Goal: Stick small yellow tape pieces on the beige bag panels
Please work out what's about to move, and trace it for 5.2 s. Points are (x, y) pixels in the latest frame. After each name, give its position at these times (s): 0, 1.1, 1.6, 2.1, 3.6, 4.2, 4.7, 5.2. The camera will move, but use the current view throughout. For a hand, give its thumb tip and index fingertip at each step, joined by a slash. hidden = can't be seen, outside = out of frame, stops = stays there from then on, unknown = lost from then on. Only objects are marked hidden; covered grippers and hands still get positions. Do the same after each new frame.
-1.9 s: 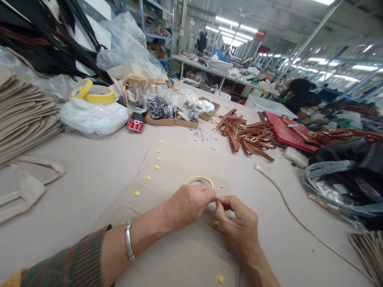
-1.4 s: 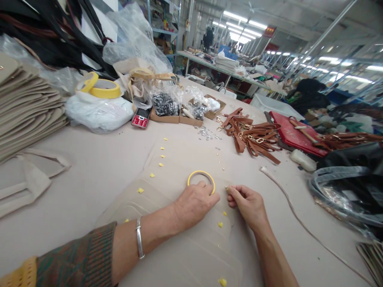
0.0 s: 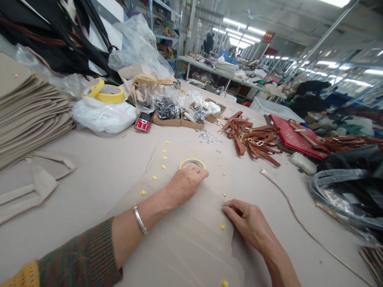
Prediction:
thin yellow tape roll: (193, 167) (210, 185) (201, 179) (200, 178) (209, 174) (200, 163) (199, 160) (198, 160)
left hand: (201, 179)/(205, 180) (219, 198)/(218, 202) (209, 195)/(210, 197) (207, 193)/(208, 194) (220, 188)/(219, 191) (209, 172)/(211, 173) (205, 171)/(209, 172) (203, 170)/(207, 172)
right hand: (227, 207)/(224, 210) (231, 193)/(231, 197) (225, 195)/(223, 198) (229, 198)/(227, 199) (227, 188)/(224, 190) (226, 181)/(226, 188) (227, 183)/(227, 186) (225, 186)/(222, 189)

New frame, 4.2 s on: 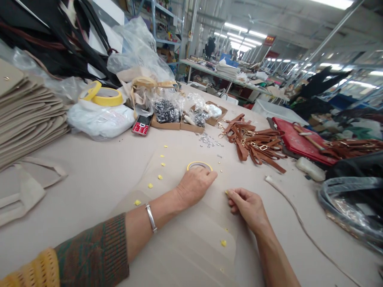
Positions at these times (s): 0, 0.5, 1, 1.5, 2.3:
thin yellow tape roll: (199, 169) (198, 167) (198, 166) (206, 176) (206, 180)
left hand: (209, 180)/(211, 180) (205, 179)/(209, 179) (203, 177)/(207, 180) (218, 191)/(228, 179) (217, 194)/(216, 197)
right hand: (227, 190)/(227, 197) (228, 192)/(228, 195) (226, 195)/(223, 198) (228, 196)/(226, 187) (223, 196)/(221, 197)

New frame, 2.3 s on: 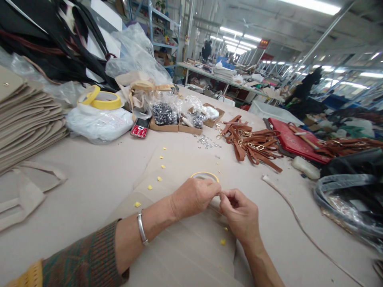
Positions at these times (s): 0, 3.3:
thin yellow tape roll: (205, 180) (202, 154)
left hand: (215, 194)/(215, 196) (214, 169)/(216, 171)
right hand: (222, 196)/(219, 197) (226, 177)/(225, 185)

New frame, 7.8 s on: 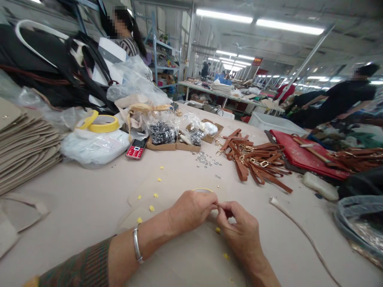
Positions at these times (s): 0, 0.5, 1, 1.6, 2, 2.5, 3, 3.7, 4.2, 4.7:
thin yellow tape roll: (202, 194) (195, 188) (196, 190) (195, 188) (198, 188) (204, 190) (197, 186) stops
left hand: (213, 206)/(213, 209) (203, 202)/(205, 205) (205, 204)/(205, 206) (203, 202)/(205, 205) (209, 199)/(219, 187) (214, 212)/(219, 196) (209, 201)/(210, 201) (203, 198)/(206, 201) stops
right hand: (223, 211)/(218, 212) (221, 205)/(222, 212) (218, 205)/(217, 212) (217, 205)/(216, 210) (221, 204)/(218, 202) unknown

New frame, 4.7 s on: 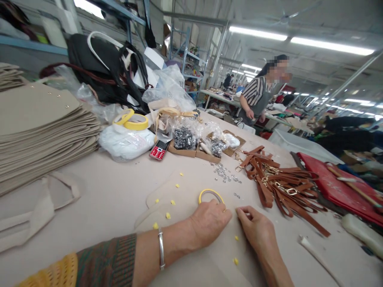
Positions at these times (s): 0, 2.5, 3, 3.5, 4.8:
thin yellow tape roll: (212, 199) (129, 181) stops
stack of beige bag panels: (197, 257) (168, 265) outside outside outside
right hand: (238, 209)/(236, 213) (196, 189)/(201, 189) (178, 225)/(183, 225) outside unknown

